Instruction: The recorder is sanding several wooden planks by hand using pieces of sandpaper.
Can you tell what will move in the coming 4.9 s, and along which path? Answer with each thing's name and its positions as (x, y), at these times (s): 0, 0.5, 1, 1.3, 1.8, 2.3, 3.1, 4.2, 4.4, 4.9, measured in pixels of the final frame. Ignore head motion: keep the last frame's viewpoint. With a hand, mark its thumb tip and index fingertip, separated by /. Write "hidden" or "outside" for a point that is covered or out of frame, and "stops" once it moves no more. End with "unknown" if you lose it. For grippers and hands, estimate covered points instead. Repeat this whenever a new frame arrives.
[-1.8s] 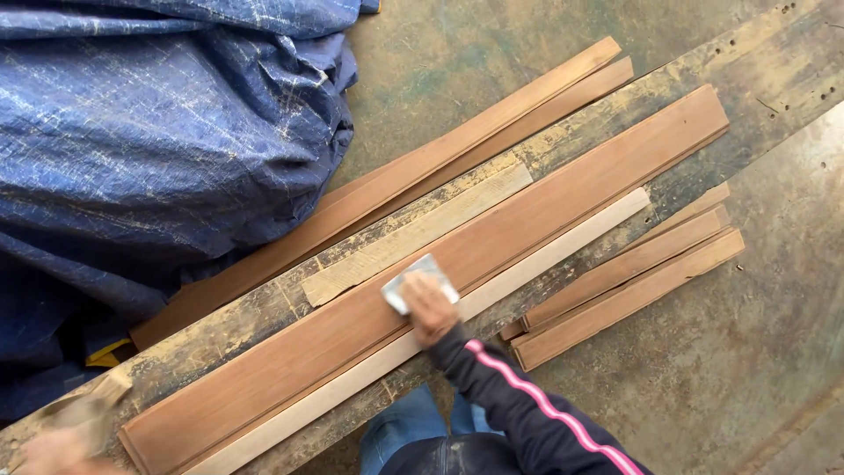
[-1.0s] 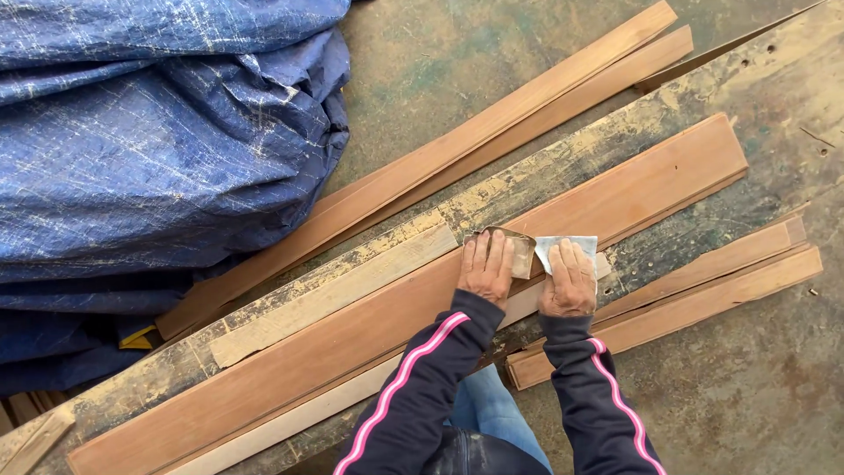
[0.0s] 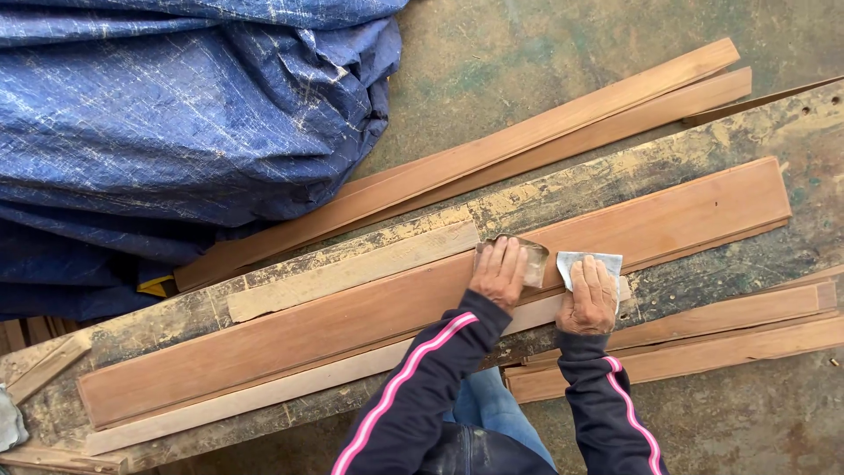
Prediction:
pale blue-white folded sandpaper: (589, 274) (559, 268) (641, 230) (652, 226) (663, 231) (662, 240) (665, 230) (459, 279) (494, 280) (586, 241)
worn brown folded sandpaper: (514, 263) (366, 326) (465, 300) (505, 280) (550, 241) (535, 273) (470, 296) (282, 335) (285, 334) (441, 287)
left hand: (503, 277)/(510, 251) (374, 343)/(374, 314) (465, 315)/(470, 284) (501, 293)/(513, 266) (536, 266)/(552, 236) (507, 294)/(535, 268) (462, 331)/(479, 288) (279, 362)/(296, 325) (275, 362)/(293, 326) (435, 314)/(453, 281)
right hand: (572, 283)/(577, 263) (530, 279)/(534, 255) (618, 243)/(622, 222) (631, 235)/(638, 216) (645, 245)/(650, 224) (642, 247)/(649, 229) (644, 242)/(651, 223) (460, 296)/(454, 274) (468, 293)/(473, 269) (564, 252)/(570, 236)

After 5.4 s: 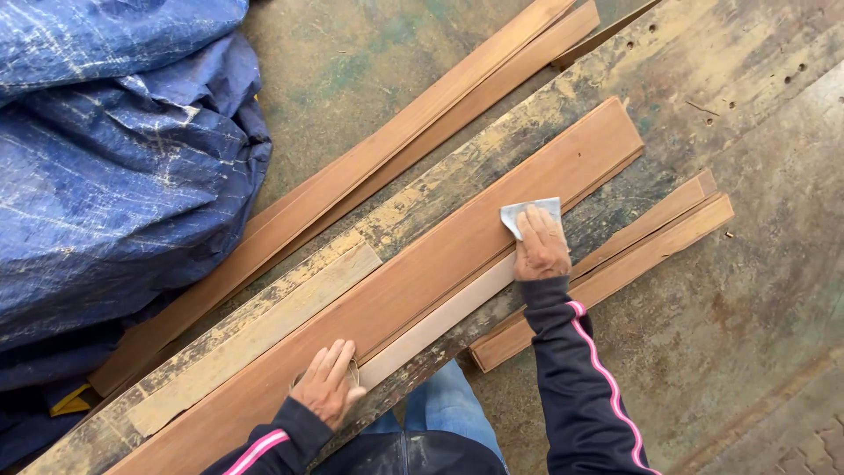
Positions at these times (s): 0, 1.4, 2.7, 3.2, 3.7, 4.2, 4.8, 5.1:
pale blue-white folded sandpaper: (531, 220) (610, 190) (616, 193) (622, 193) (463, 253) (638, 160) (633, 173) (382, 307)
worn brown folded sandpaper: (328, 375) (478, 266) (521, 206) (520, 210) (375, 328) (505, 237) (464, 256) (312, 362)
left hand: (358, 385)/(350, 355) (486, 282)/(499, 250) (513, 232)/(532, 203) (508, 237)/(530, 209) (381, 341)/(393, 314) (502, 258)/(518, 230) (461, 271)/(478, 246) (322, 373)/(329, 346)
right hand: (524, 234)/(524, 213) (590, 201)/(596, 180) (598, 203)/(604, 184) (601, 204)/(609, 184) (469, 259)/(460, 242) (618, 176)/(626, 154) (601, 189)/(610, 168) (389, 318)/(374, 299)

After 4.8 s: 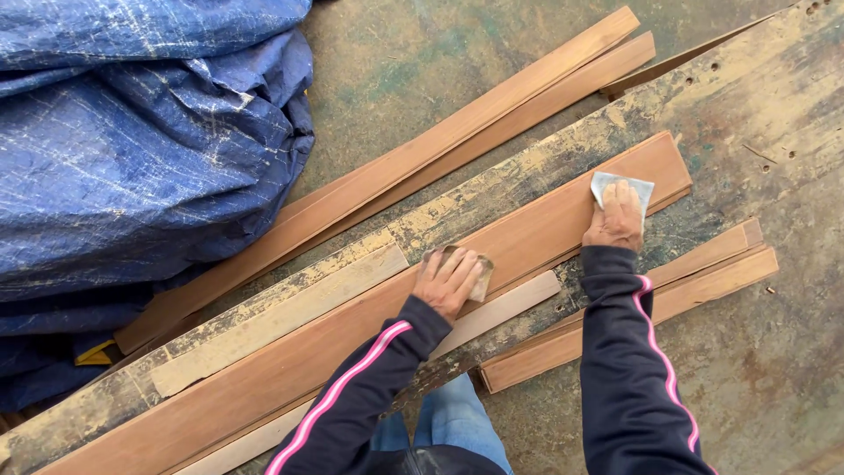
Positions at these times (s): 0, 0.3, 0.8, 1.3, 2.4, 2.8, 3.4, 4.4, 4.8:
pale blue-white folded sandpaper: (621, 194) (380, 321) (348, 324) (497, 236) (336, 351) (386, 321) (324, 357) (471, 264) (380, 310)
worn brown folded sandpaper: (460, 272) (308, 378) (296, 382) (409, 292) (245, 396) (244, 396) (238, 393) (428, 291) (242, 409)
left hand: (457, 287)/(474, 262) (318, 390)/(326, 361) (302, 404)/(309, 377) (401, 318)/(413, 295) (250, 408)/(260, 383) (254, 408)/(259, 383) (248, 405)/(253, 383) (436, 320)/(445, 291) (255, 424)/(258, 392)
right hand: (592, 210)/(599, 190) (386, 333)/(372, 314) (353, 343)/(345, 318) (483, 251)/(484, 231) (347, 361)/(333, 337) (382, 335)/(373, 310) (334, 368)/(320, 345) (462, 277)/(461, 256) (372, 330)/(363, 308)

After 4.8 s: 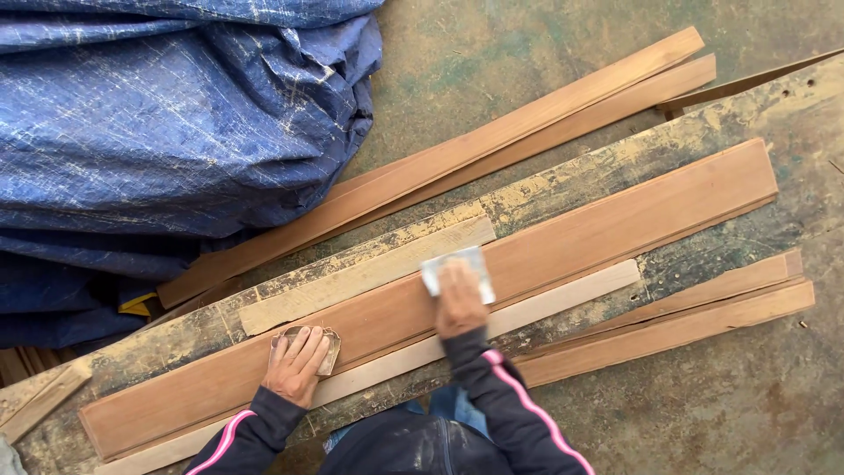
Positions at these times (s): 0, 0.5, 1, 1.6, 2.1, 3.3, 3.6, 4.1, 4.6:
pale blue-white folded sandpaper: (458, 276) (474, 270) (539, 258) (540, 259) (572, 261) (589, 254) (705, 217) (701, 234) (693, 242)
worn brown folded sandpaper: (306, 351) (295, 354) (302, 346) (411, 303) (399, 336) (524, 299) (581, 253) (498, 287) (495, 283)
left hand: (314, 369)/(324, 337) (309, 371)/(314, 339) (312, 367)/(320, 335) (413, 322)/(431, 297) (401, 353)/(423, 330) (527, 318)/(553, 294) (571, 274)/(598, 252) (495, 306)/(519, 282) (492, 302)/(517, 277)
right hand: (445, 294)/(442, 271) (459, 284)/(458, 260) (514, 265)/(519, 245) (517, 271)/(523, 248) (559, 276)/(559, 256) (587, 262)/(586, 241) (674, 222)/(682, 206) (667, 245)/(677, 227) (667, 246)/(677, 231)

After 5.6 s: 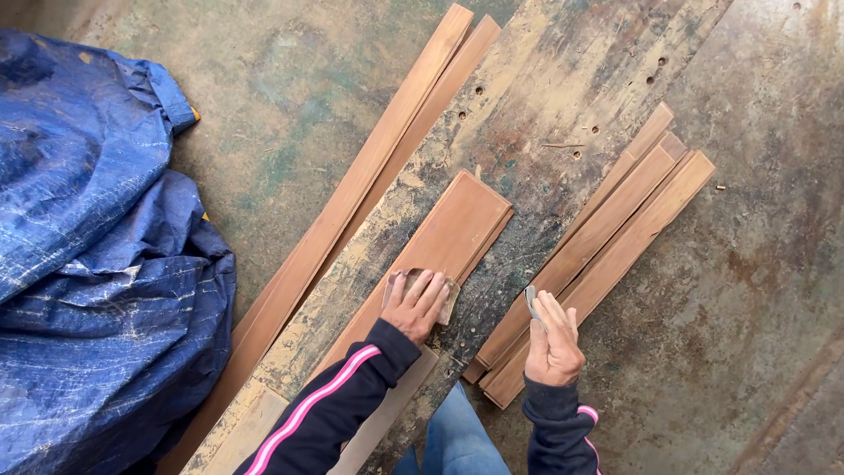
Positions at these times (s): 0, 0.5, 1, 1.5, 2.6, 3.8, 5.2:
pale blue-white folded sandpaper: (535, 307) (538, 312) (526, 304) (511, 309) (410, 314) (495, 229) (479, 217)
worn brown folded sandpaper: (423, 294) (403, 318) (406, 316) (438, 263) (335, 394) (357, 355) (423, 254)
left hand: (433, 315)/(448, 280) (409, 331)/(427, 302) (422, 331)/(432, 298) (454, 292)/(455, 255) (365, 410)/(353, 372) (381, 372)/(373, 338) (447, 282)/(436, 247)
right hand: (536, 319)/(538, 302) (542, 323)/(542, 306) (529, 318)/(528, 301) (515, 321)/(514, 304) (411, 336)/(394, 316) (494, 244)/(493, 224) (472, 231)/(465, 212)

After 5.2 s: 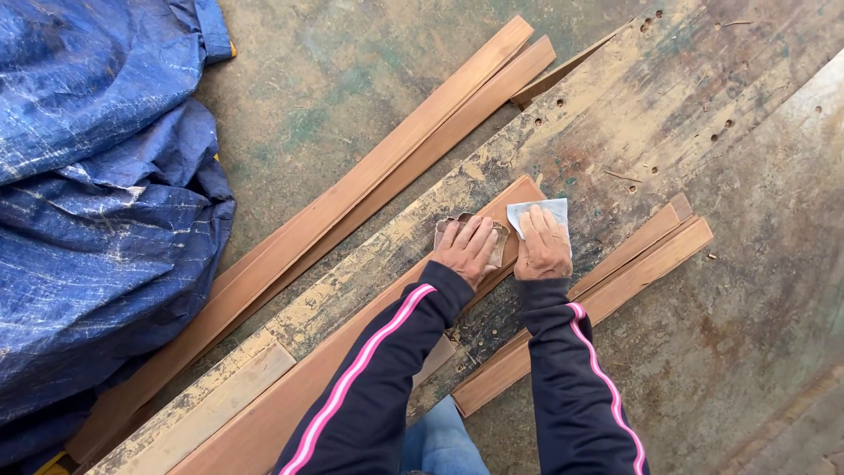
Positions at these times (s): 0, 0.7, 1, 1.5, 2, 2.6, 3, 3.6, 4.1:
pale blue-white folded sandpaper: (538, 220) (545, 220) (547, 226) (601, 263) (616, 308) (630, 325) (617, 313) (360, 347) (387, 325)
worn brown folded sandpaper: (472, 240) (424, 298) (472, 254) (456, 271) (480, 259) (455, 293) (512, 215) (293, 423) (302, 412)
left hand: (486, 273)/(488, 237) (447, 323)/(446, 285) (491, 279)/(495, 244) (471, 297)/(480, 262) (493, 284)/(504, 251) (471, 315)/(485, 282) (521, 249)/(534, 216) (317, 439)/(308, 406) (329, 432)/(318, 401)
right hand: (526, 232)/(527, 211) (529, 237)/(532, 215) (531, 234)/(534, 218) (600, 276)/(607, 258) (617, 320)/(625, 304) (631, 333)/(638, 318) (618, 321)/(625, 304) (361, 362)/(349, 341) (387, 338)/(374, 321)

